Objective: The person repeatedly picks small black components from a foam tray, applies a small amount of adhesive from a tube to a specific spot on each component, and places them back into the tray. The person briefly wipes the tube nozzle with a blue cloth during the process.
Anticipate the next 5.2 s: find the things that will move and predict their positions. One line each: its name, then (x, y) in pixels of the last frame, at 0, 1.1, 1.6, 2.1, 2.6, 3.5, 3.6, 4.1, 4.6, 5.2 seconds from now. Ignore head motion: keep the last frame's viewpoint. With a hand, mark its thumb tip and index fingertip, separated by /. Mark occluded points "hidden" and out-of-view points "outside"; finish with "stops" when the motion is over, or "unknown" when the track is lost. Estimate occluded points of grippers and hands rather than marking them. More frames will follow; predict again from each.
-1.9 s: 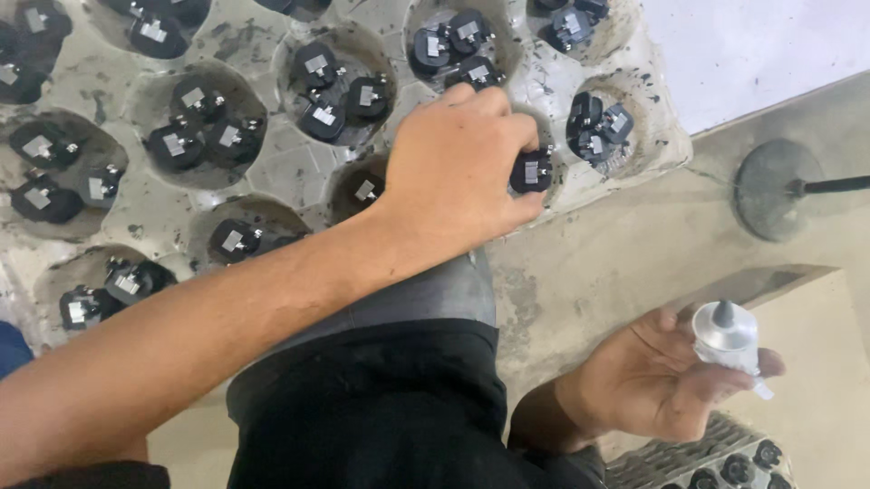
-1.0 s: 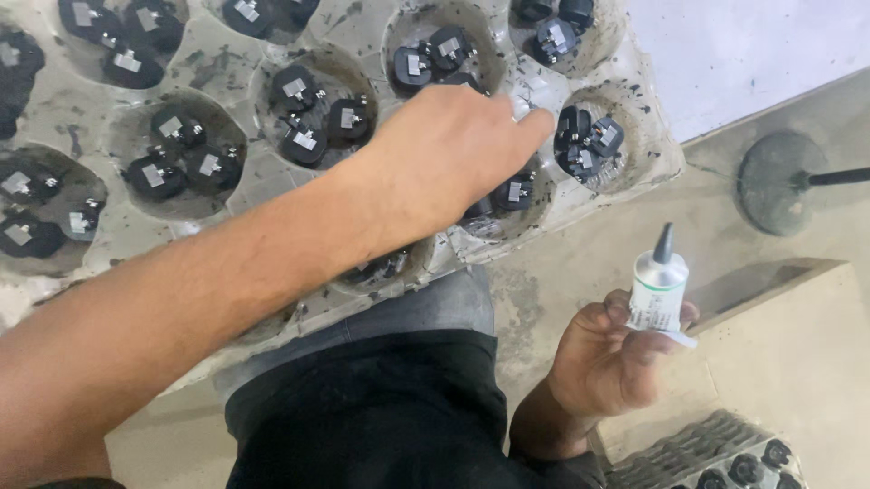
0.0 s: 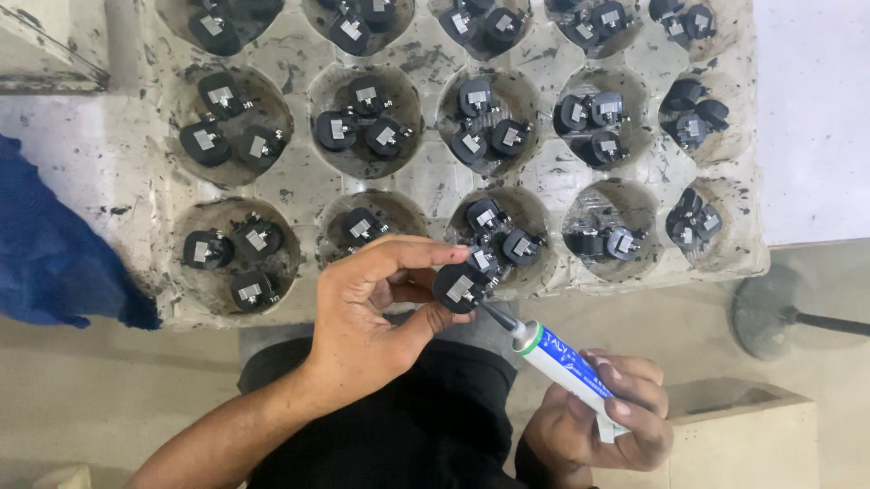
blue and white adhesive tube: (564, 367) (563, 375) (573, 378) (569, 370) (655, 387) (754, 407) (754, 402) (727, 386) (590, 383) (554, 367)
small black component: (459, 288) (463, 293) (484, 322) (477, 316) (493, 304) (569, 241) (576, 235) (606, 209) stops
small black component: (585, 243) (585, 243) (585, 243) (585, 243) (585, 243) (586, 268) (586, 272) (587, 293) (471, 300) (456, 292)
left hand: (455, 309)/(463, 254) (467, 321)/(469, 262) (483, 347)/(493, 287) (471, 337)/(485, 285) (502, 334)/(501, 268) (600, 231)/(597, 217) (603, 254)/(589, 227) (587, 323)/(576, 270) (487, 320)/(474, 267) (451, 307)/(459, 259)
right hand: (591, 391)/(623, 399) (588, 399)/(620, 416) (600, 406)/(631, 421) (599, 397)/(622, 412) (691, 424)/(713, 421) (777, 443)/(808, 429) (781, 442)/(799, 425) (742, 425)/(760, 414) (613, 408)/(655, 416) (580, 387)/(612, 408)

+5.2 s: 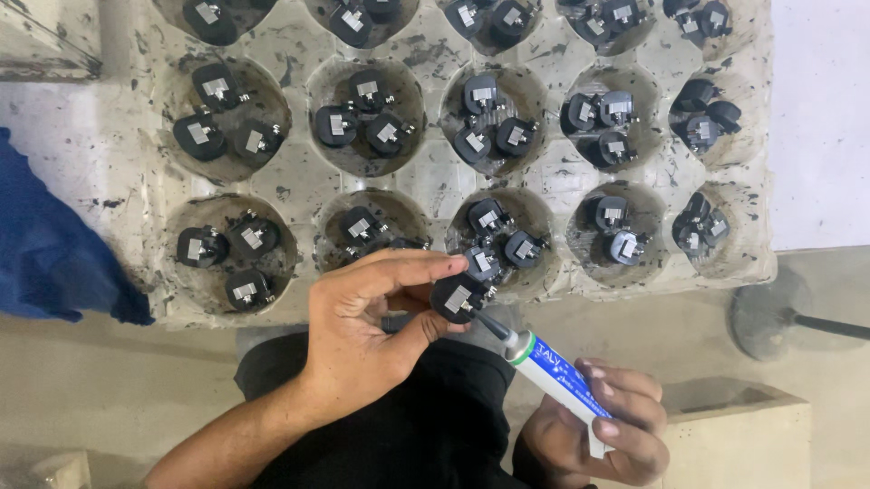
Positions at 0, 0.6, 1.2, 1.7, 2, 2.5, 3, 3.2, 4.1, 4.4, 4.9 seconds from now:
blue and white adhesive tube: (555, 375) (554, 379) (563, 386) (570, 386) (571, 381) (610, 392) (774, 421) (765, 419) (800, 439) (772, 411) (598, 392)
small black component: (457, 297) (461, 299) (463, 302) (482, 329) (478, 323) (495, 338) (605, 246) (595, 253) stops
small black component: (715, 227) (715, 227) (715, 227) (715, 227) (715, 227) (715, 227) (715, 227) (715, 227) (719, 252) (721, 265) (480, 314)
left hand: (451, 313)/(460, 264) (457, 323)/(464, 265) (466, 329)/(468, 269) (479, 355)/(493, 296) (469, 346)/(487, 295) (497, 359)/(506, 300) (615, 263)/(595, 220) (610, 269)/(580, 224) (756, 231)/(761, 231) (709, 285)/(749, 264) (503, 341)/(490, 276)
right hand: (581, 397)/(613, 418) (576, 408)/(608, 420) (589, 403)/(618, 429) (594, 413)/(628, 429) (598, 408)/(627, 426) (642, 419)/(676, 439) (785, 451)/(827, 465) (777, 445)/(821, 457) (807, 479)/(826, 471) (774, 446)/(792, 444) (613, 428)/(657, 437)

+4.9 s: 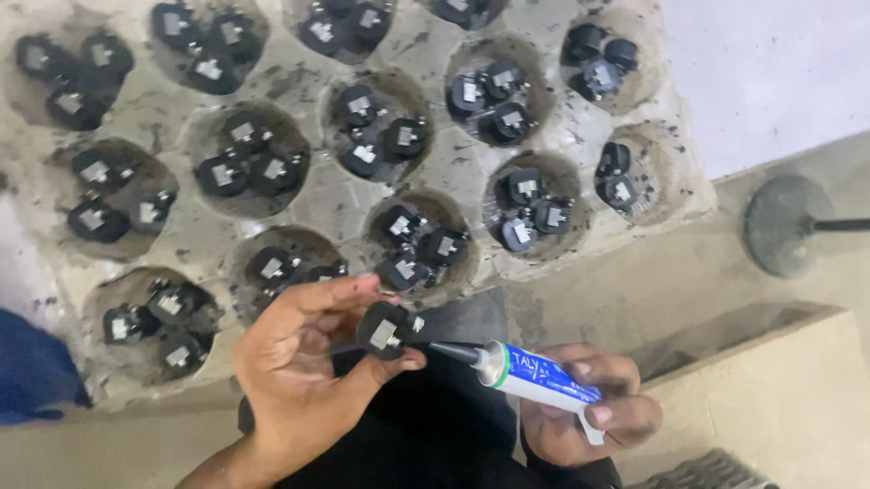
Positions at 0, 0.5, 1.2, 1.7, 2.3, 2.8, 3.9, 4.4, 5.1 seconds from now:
blue and white adhesive tube: (533, 376) (505, 373) (498, 376) (498, 381) (509, 382) (500, 380) (801, 426) (792, 400) (763, 373)
small black component: (385, 330) (365, 318) (372, 322) (374, 319) (396, 350) (390, 343) (663, 184) (653, 191) (653, 191)
left hand: (406, 353)/(371, 294) (370, 334)/(351, 290) (368, 345)/(359, 289) (376, 343)/(360, 283) (385, 378)/(387, 312) (376, 371)/(389, 309) (659, 207)/(660, 170) (643, 173)/(638, 157) (630, 182)/(668, 139)
right hand: (550, 411)/(598, 409) (532, 395)/(571, 400) (522, 383)/(557, 410) (525, 381)/(561, 414) (526, 402)/(578, 418) (520, 395)/(563, 413) (771, 472)/(853, 469) (803, 432)/(847, 432) (787, 407)/(803, 396)

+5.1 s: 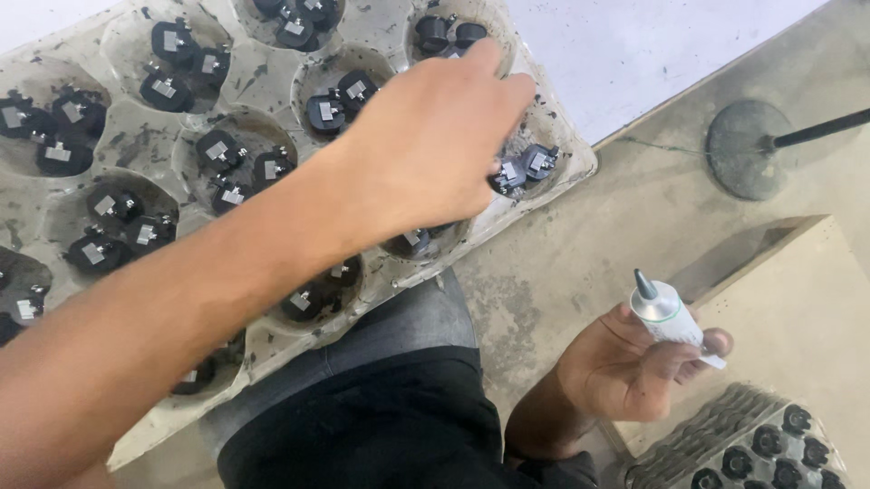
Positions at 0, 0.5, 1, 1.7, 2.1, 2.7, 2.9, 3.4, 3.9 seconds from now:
blue and white adhesive tube: (669, 319) (454, 366) (374, 415) (329, 423) (330, 426) (328, 425) (327, 427) (340, 422) (329, 414)
small black component: hidden (231, 386) (165, 423) (154, 434) (165, 429) (163, 421) (170, 417) (194, 438) (215, 420)
left hand: (478, 165)/(496, 116) (247, 424)/(179, 346) (197, 427)/(138, 405) (178, 441)/(128, 407) (190, 443)/(148, 396) (189, 438)/(144, 390) (195, 438)/(150, 388) (186, 469)/(193, 397) (202, 450)/(216, 386)
right hand: (694, 348)/(709, 333) (470, 394)/(505, 371) (391, 425)/(427, 417) (338, 426)/(378, 442) (339, 426)/(372, 448) (338, 425)/(369, 448) (334, 427)/(367, 447) (348, 440)/(399, 438) (345, 422)/(382, 433)

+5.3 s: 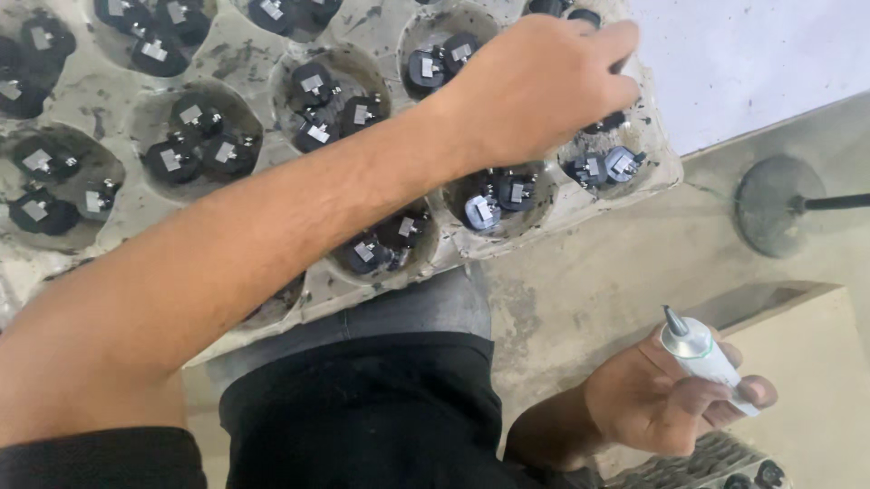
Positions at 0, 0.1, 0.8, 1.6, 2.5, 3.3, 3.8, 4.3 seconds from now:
blue and white adhesive tube: (704, 359) (696, 351) (704, 341) (612, 338) (427, 364) (399, 375) (399, 377) (419, 371)
small black component: (587, 168) (587, 168) (526, 235) (416, 354) (263, 321) (265, 326) (264, 323) (294, 327)
left hand: (586, 108)/(592, 99) (615, 99)/(603, 99) (592, 158)/(611, 140) (434, 400)/(449, 323) (269, 342)/(231, 299) (265, 351)/(234, 296) (267, 351)/(233, 294) (291, 360)/(269, 298)
right hand: (719, 383)/(754, 374) (714, 373)/(754, 359) (731, 371)/(749, 358) (618, 369)/(653, 354) (458, 359)/(483, 385) (411, 377)/(442, 408) (411, 380)/(441, 407) (436, 386)/(476, 407)

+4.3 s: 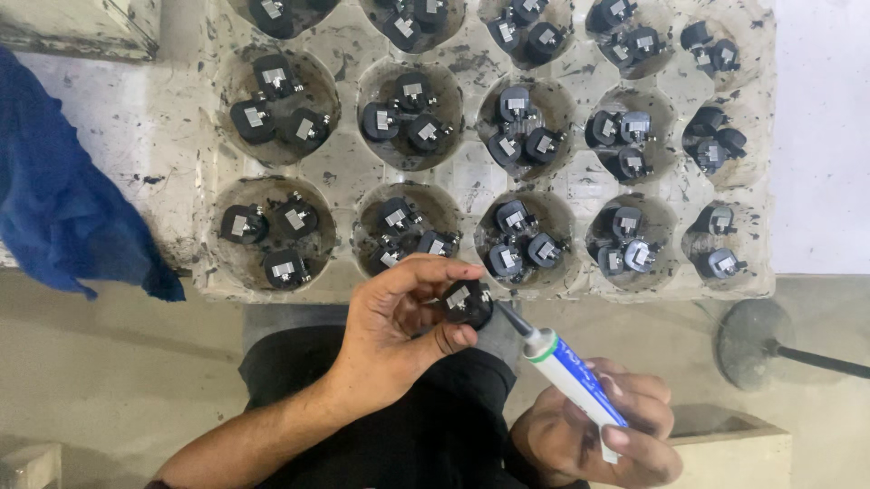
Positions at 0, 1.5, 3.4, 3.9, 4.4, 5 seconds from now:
blue and white adhesive tube: (571, 378) (661, 412) (764, 418) (652, 359) (549, 370) (528, 372)
small black component: (466, 303) (491, 318) (698, 251) stops
small black component: (730, 141) (730, 141) hidden (548, 294) (448, 310) (425, 292)
left hand: (472, 331)/(473, 271) (498, 345)/(514, 285) unknown
right hand: (594, 396)/(622, 424) (681, 430)/(706, 452) (769, 442)/(790, 444) (661, 387)/(687, 391) (569, 377)/(608, 402) (536, 374)/(576, 411)

